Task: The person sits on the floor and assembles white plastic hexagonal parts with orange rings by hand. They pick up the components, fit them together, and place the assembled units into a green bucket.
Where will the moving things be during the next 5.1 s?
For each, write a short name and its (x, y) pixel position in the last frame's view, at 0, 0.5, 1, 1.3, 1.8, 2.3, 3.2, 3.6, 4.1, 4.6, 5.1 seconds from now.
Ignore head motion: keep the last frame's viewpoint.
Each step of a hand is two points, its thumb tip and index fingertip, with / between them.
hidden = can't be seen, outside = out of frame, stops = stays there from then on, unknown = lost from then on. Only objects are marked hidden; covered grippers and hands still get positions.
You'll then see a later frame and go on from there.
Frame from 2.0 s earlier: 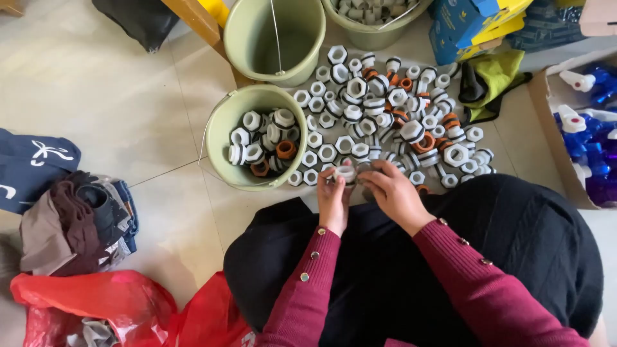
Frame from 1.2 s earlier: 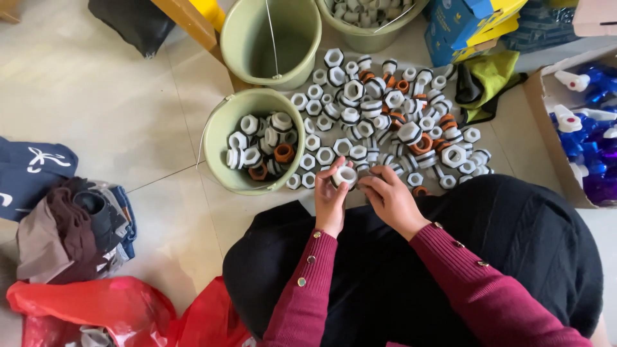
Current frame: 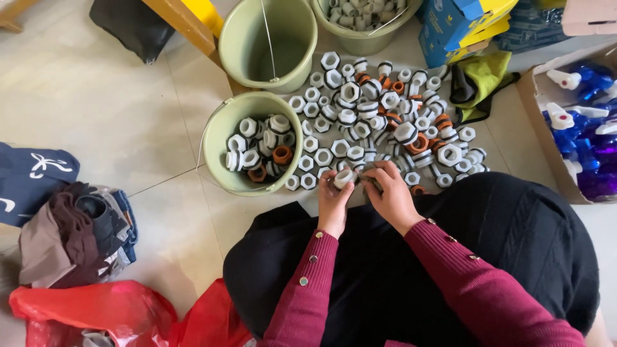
white hexagonal fitting with black ring: (344, 178) (353, 184) (353, 187) (354, 193) (349, 193) (258, 144) (249, 142) stops
white hexagonal fitting with black ring: hidden hidden hidden hidden hidden hidden hidden hidden (346, 168) (379, 205) (417, 265)
grey-beige cloth: (369, 181) (371, 182) (365, 184) (364, 189) (357, 194) (390, 177) (434, 149) (430, 152) (407, 167) (401, 223) (456, 288)
left hand: (354, 182)/(337, 175) (351, 189)/(354, 164) (354, 185)/(356, 181) (345, 178)/(354, 180) (341, 183)/(352, 185) (287, 170)/(255, 151) (381, 212)/(377, 209) (341, 165)/(338, 152) (356, 172)/(348, 172) (380, 219)/(375, 208) (424, 284)/(413, 269)
right hand: (364, 179)/(366, 175) (366, 174)/(365, 169) (366, 178)/(362, 176) (358, 190)/(355, 185) (348, 203)/(347, 197) (410, 156)/(401, 154) (466, 124)/(444, 120) (460, 128)/(438, 133) (428, 143)/(413, 152) (398, 211)/(401, 190) (441, 266)/(441, 243)

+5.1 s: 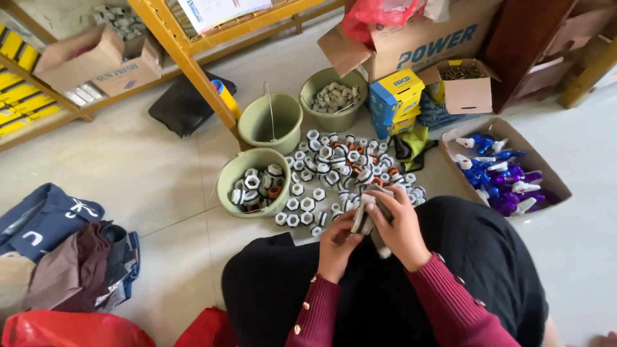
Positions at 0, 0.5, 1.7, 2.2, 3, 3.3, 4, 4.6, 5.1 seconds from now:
white hexagonal fitting with black ring: (361, 221) (337, 195) (336, 176) (328, 180) (329, 183) (327, 180) (332, 188) (335, 194) (331, 203)
grey-beige cloth: (379, 220) (354, 205) (352, 181) (343, 186) (342, 183) (345, 182) (345, 189) (348, 182) (344, 183)
left hand: (366, 233)/(359, 226) (346, 205)/(339, 199) (334, 181)/(337, 178) (324, 181)/(328, 185) (325, 172)/(331, 176) (320, 173)/(331, 179) (328, 181)/(336, 183) (331, 185)/(338, 193) (304, 199)/(336, 202)
right hand: (368, 204)/(366, 190) (352, 196)/(354, 188) (349, 172)/(350, 165) (339, 189)/(331, 182) (339, 181)/(334, 177) (341, 180)/(336, 176) (342, 195)/(335, 188) (343, 183)/(338, 177) (339, 184)/(334, 181)

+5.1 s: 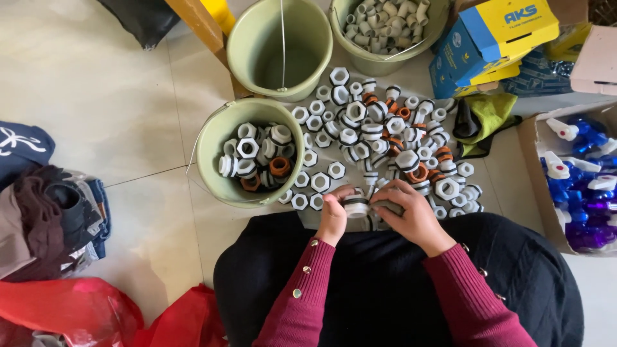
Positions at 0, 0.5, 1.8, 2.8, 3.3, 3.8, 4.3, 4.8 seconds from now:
white hexagonal fitting with black ring: (355, 206) (360, 209) (352, 209) (357, 210) (355, 212) (350, 215) (351, 209) (372, 192)
grey-beige cloth: (386, 205) (385, 205) (383, 203) (379, 209) (379, 207) (378, 209) (370, 210) (388, 204)
left hand: (318, 200)/(360, 200) (331, 191)/(360, 200) (326, 188)/(347, 210) (338, 193)/(359, 201) (331, 194)/(356, 204) (317, 189)/(337, 216) (324, 184)/(359, 197) (374, 200)/(372, 198)
right hand: (377, 203)/(372, 200) (377, 203)/(371, 197) (377, 205)/(368, 200) (374, 217)/(365, 210) (377, 210)/(367, 204) (369, 214)/(363, 203) (355, 217)/(350, 192) (390, 182)/(390, 176)

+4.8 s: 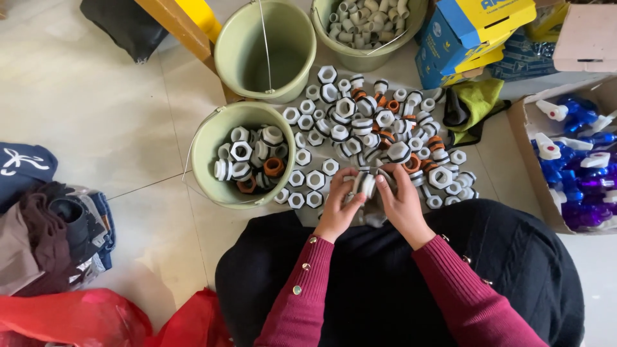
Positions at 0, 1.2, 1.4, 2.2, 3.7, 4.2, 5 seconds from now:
white hexagonal fitting with black ring: (363, 186) (363, 191) (360, 189) (357, 188) (349, 193) (352, 189) (356, 195)
grey-beige cloth: (380, 197) (383, 192) (382, 193) (382, 197) (373, 201) (380, 185) (378, 219)
left hand: (365, 194)/(364, 193) (381, 203)/(364, 196) (378, 199)/(364, 193) (366, 196)/(361, 197) (360, 201)/(351, 179) (343, 172)/(356, 171) (353, 209)/(352, 178)
right hand: (380, 175)/(380, 170) (377, 177)/(380, 174) (374, 178)/(375, 175) (371, 182)/(378, 182) (362, 199)/(359, 194) (384, 181)/(377, 165) (374, 190)/(370, 197)

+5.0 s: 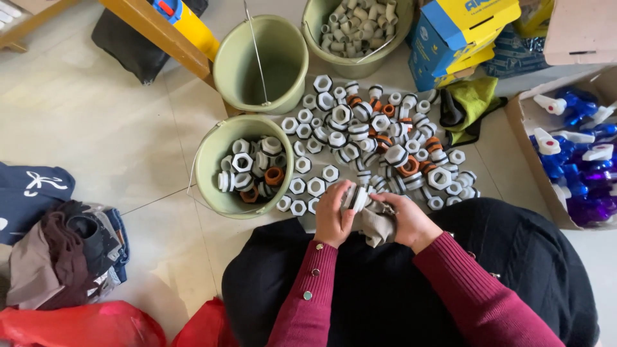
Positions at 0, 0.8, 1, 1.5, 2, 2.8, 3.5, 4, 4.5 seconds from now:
white hexagonal fitting with black ring: (355, 199) (350, 193) (348, 190) (354, 204) (278, 190) (250, 158) stops
white hexagonal fitting with black ring: hidden hidden hidden hidden hidden hidden (340, 109) (342, 162) (345, 196)
grey-beige cloth: (376, 222) (377, 216) (365, 192) (370, 225) (379, 203) (368, 205) (379, 196) (384, 206) (386, 201)
left hand: (350, 213)/(348, 182) (365, 197)/(351, 174) (352, 198)/(342, 166) (349, 204)/(352, 194) (286, 182)/(256, 187) (345, 130)/(334, 119) (347, 118)/(349, 110) (349, 170)/(345, 150) (326, 191)/(349, 181)
right hand: (370, 193)/(368, 200) (375, 185)/(365, 185) (359, 199)/(348, 187) (354, 202)/(357, 197) (386, 177)/(381, 180) (381, 184)/(367, 182) (392, 176)/(379, 176) (394, 173)/(384, 180) (397, 194)/(398, 174)

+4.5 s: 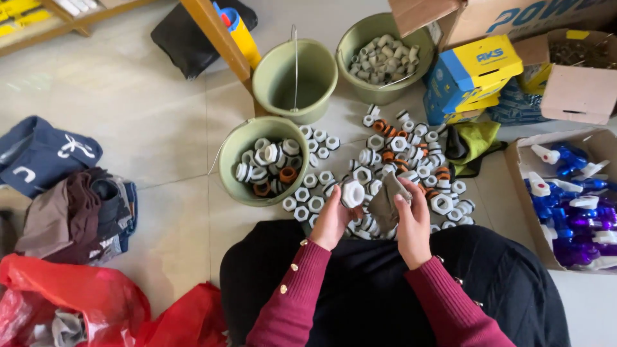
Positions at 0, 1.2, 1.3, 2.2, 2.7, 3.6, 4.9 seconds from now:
white hexagonal fitting with black ring: (352, 194) (353, 187) (354, 189) (359, 202) (359, 201) (355, 187) (367, 204)
grey-beige cloth: (389, 200) (371, 200) (373, 201) (375, 199) (377, 217) (391, 207) (391, 199)
left hand: (336, 185)/(357, 182) (357, 195)/(353, 179) (359, 197)/(356, 182) (351, 182)/(354, 187) (340, 189)/(359, 189) (345, 187)/(356, 177) (376, 218)/(371, 189)
right hand: (399, 194)/(402, 179) (367, 207)/(366, 188) (368, 202)/(366, 189) (369, 186)/(366, 190) (375, 196)/(373, 207) (402, 177)/(397, 183) (383, 185)/(381, 183)

